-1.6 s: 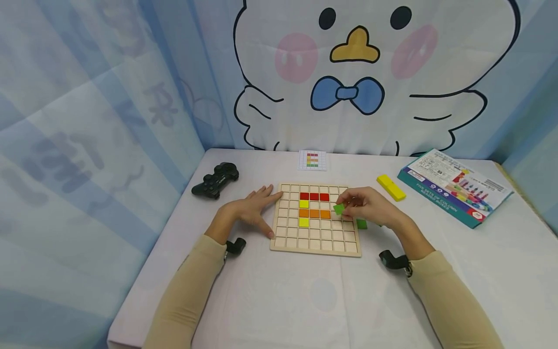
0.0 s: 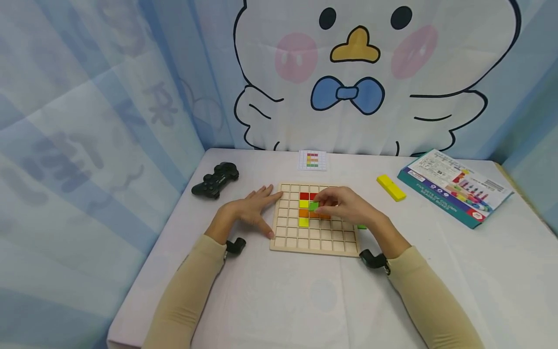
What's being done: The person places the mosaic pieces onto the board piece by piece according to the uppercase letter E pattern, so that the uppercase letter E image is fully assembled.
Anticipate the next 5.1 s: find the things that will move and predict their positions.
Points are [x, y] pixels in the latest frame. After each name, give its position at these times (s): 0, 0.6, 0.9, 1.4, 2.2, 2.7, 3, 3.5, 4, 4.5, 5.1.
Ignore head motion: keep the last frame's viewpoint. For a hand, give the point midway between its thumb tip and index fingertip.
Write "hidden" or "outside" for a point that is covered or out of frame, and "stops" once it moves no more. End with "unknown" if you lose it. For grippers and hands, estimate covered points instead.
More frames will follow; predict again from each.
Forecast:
green square mosaic tile: [314, 207] [306, 221] [305, 227] [305, 231] stops
right hand: [316, 208] [308, 222] [306, 227] [306, 231] [305, 232] [305, 233] [308, 225] [327, 213] [347, 203] [356, 205] [360, 218]

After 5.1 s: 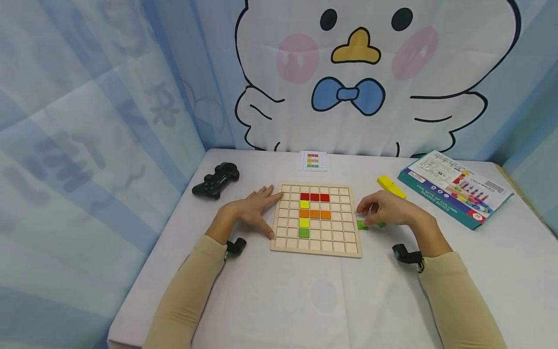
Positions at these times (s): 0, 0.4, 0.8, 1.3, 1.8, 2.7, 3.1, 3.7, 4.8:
green square mosaic tile: [362, 225] [361, 224] [362, 222] [362, 219] [361, 213] [346, 208] [336, 213] [327, 215] [317, 233]
right hand: [360, 218] [361, 222] [360, 221] [361, 219] [359, 211] [346, 207] [338, 212] [330, 216] [320, 235]

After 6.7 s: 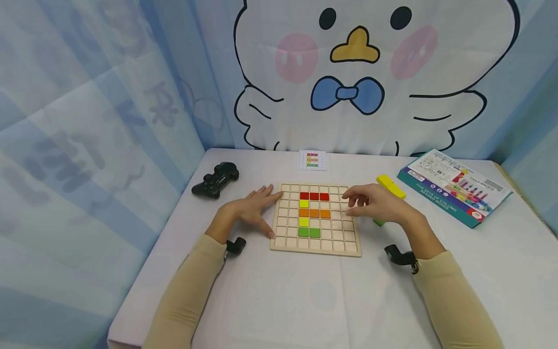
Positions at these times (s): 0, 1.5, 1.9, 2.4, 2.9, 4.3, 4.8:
green square mosaic tile: [379, 222] [379, 222] [378, 220] [375, 216] [371, 215] [340, 207] [331, 218]
right hand: [345, 206] [375, 219] [378, 219] [375, 215] [371, 212] [342, 208] [333, 217]

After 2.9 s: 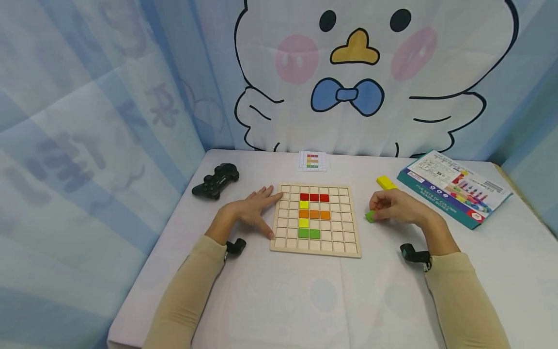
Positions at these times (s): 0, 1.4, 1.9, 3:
green square mosaic tile: [371, 216] [340, 208] [331, 218] [326, 233]
right hand: [371, 213] [342, 209] [333, 218] [328, 234]

